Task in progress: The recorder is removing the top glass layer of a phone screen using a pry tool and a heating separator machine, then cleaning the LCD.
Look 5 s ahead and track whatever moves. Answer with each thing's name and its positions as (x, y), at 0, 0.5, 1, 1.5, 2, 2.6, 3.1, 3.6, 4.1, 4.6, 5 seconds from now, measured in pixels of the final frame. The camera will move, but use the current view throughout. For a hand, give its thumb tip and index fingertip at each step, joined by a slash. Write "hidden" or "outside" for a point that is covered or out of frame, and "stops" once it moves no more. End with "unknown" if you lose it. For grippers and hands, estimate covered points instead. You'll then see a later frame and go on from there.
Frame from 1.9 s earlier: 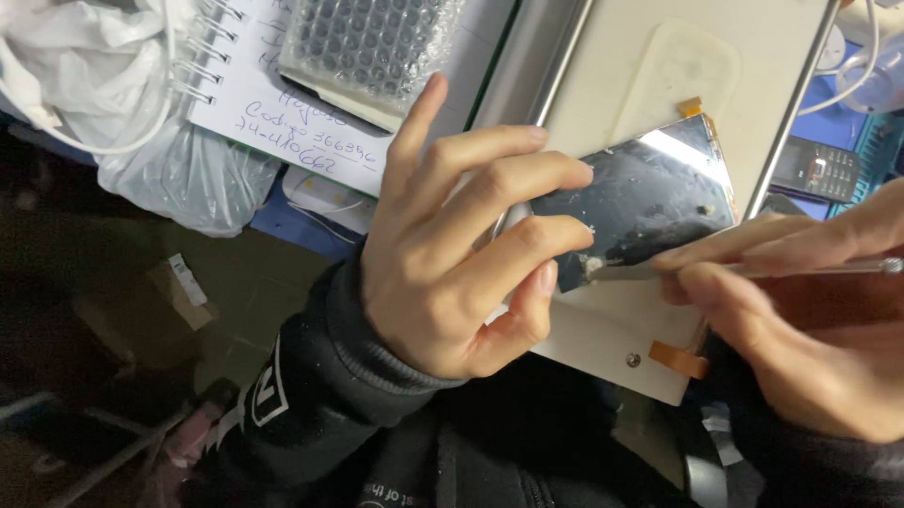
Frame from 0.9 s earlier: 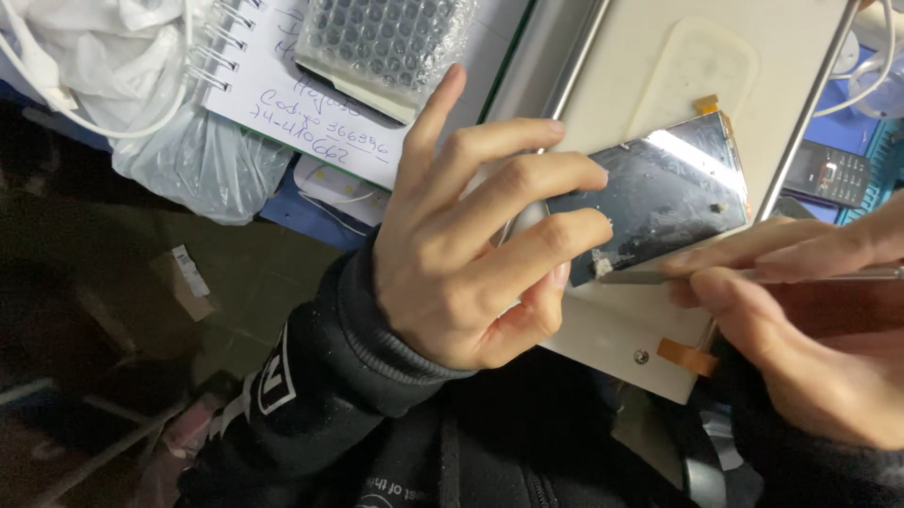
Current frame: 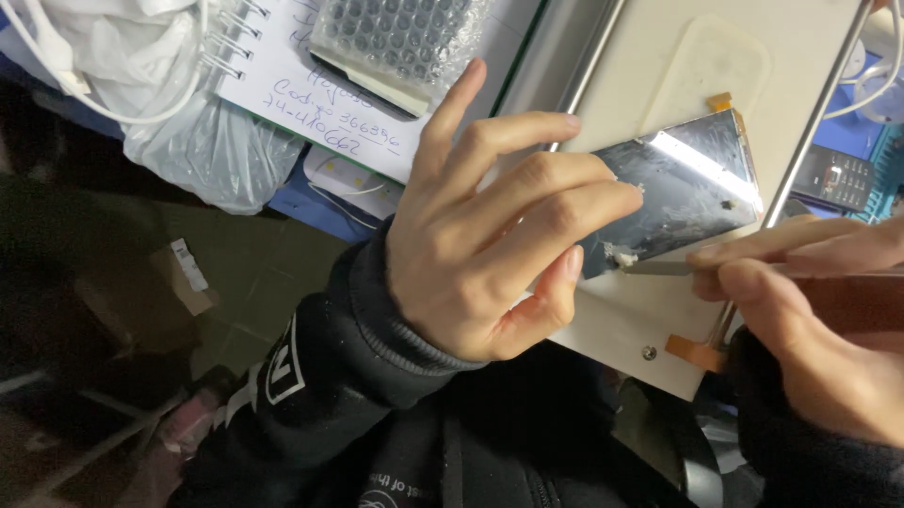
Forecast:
metal spatula pry tool: (780, 270) (788, 267) (806, 261) (817, 249) (826, 250) (784, 257) (796, 251) (810, 252) (809, 249) (807, 251) (778, 251)
left hand: (554, 235)/(619, 193) (558, 233)/(619, 191) (558, 235)/(621, 187) (555, 237)/(618, 185) (558, 235)/(624, 187) (562, 234)/(624, 189) (567, 240)/(623, 188) (567, 241)/(620, 190) (563, 242)/(613, 197) (569, 246)/(593, 212) (573, 252)/(592, 214)
right hand: (737, 265)/(751, 260) (733, 267)/(718, 285) (751, 263)/(742, 285) (760, 245)/(747, 263) (778, 246)/(764, 265) (747, 250)/(752, 259) (745, 250)/(753, 248) (757, 248)/(756, 264) (742, 253)/(742, 252) stops

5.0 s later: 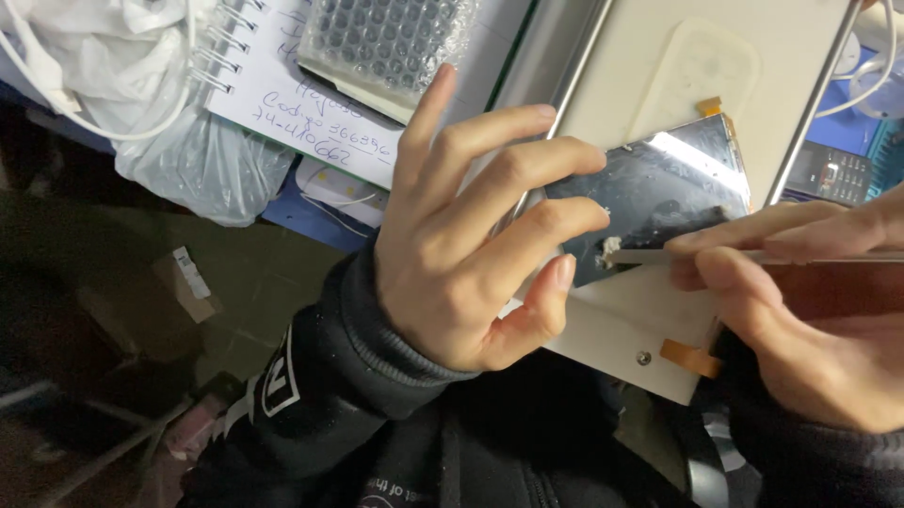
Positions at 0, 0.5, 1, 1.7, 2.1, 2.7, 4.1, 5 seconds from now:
metal spatula pry tool: (768, 257) (765, 255) (768, 258) (789, 261) (756, 263) (778, 263) (779, 255) (760, 248)
right hand: (733, 258)/(736, 259) (725, 248)/(714, 251) (728, 254)/(710, 251) (732, 257)/(725, 265) (715, 265)/(702, 266) (718, 256)/(713, 270) (724, 253)/(719, 252) (725, 248)/(708, 237)

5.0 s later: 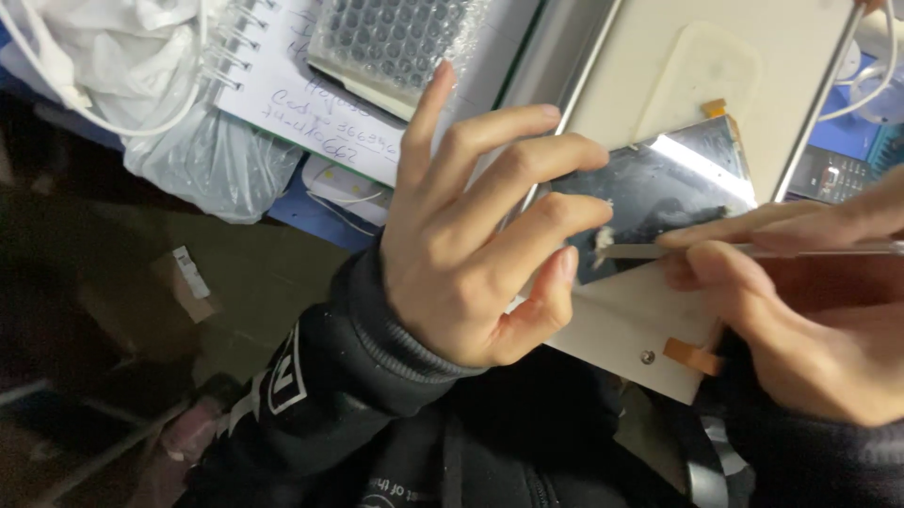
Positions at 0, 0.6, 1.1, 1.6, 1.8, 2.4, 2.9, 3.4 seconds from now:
metal spatula pry tool: (759, 250) (763, 252) (762, 251) (779, 253) (766, 250) (793, 257) stops
left hand: (567, 246)/(587, 214) (566, 246)/(586, 214) (564, 248)/(593, 199) (561, 248)/(600, 191) (562, 248)/(597, 191) (566, 249)/(600, 192) stops
right hand: (724, 249)/(707, 238) (720, 240)/(710, 238) (720, 244)/(706, 238) (722, 247)/(712, 244) (728, 252)/(716, 245) (731, 248)/(722, 245) (729, 250)/(722, 255) (726, 251)/(713, 248)

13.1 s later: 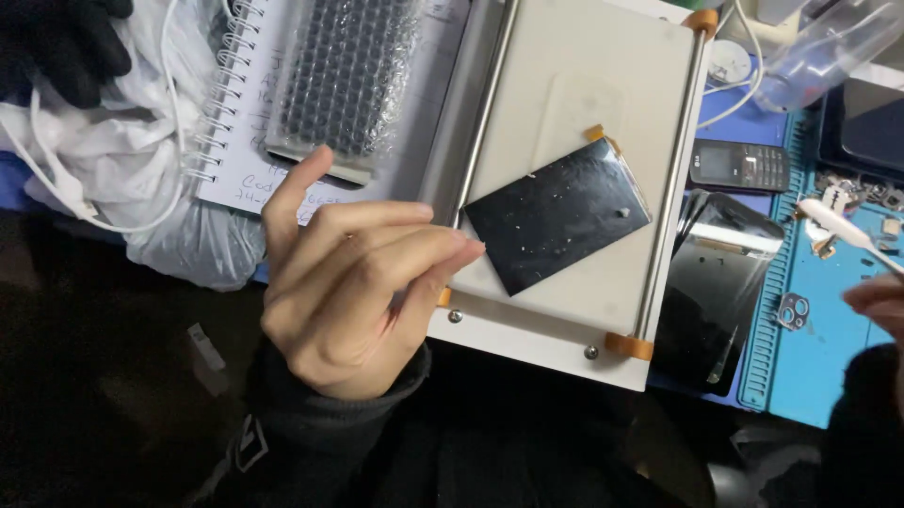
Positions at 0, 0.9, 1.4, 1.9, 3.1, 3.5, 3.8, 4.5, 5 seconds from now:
black phone LCD panel with orange flex cable: (558, 214) (558, 214) (558, 214) (479, 209) (894, 324) (871, 370) (882, 375) outside outside
metal spatula pry tool: (873, 250) hidden hidden hidden hidden outside outside outside outside
left hand: (481, 247)/(446, 236) (595, 408)/(606, 365) (451, 277)/(402, 118) (440, 268)/(420, 125) (541, 482)/(545, 493) (637, 498)/(647, 505) outside outside outside

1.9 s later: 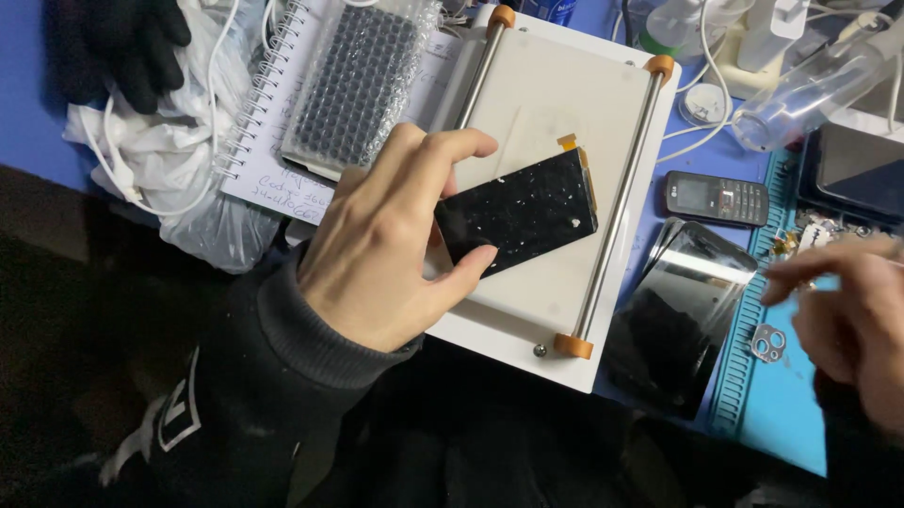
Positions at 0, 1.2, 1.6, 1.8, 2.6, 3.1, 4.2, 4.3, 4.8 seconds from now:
black phone LCD panel with orange flex cable: (518, 214) outside outside outside outside outside outside outside outside
left hand: (482, 262)/(482, 144) (548, 472)/(550, 481) outside outside outside outside outside outside outside
right hand: (811, 240)/(747, 241) outside outside outside outside outside outside outside outside

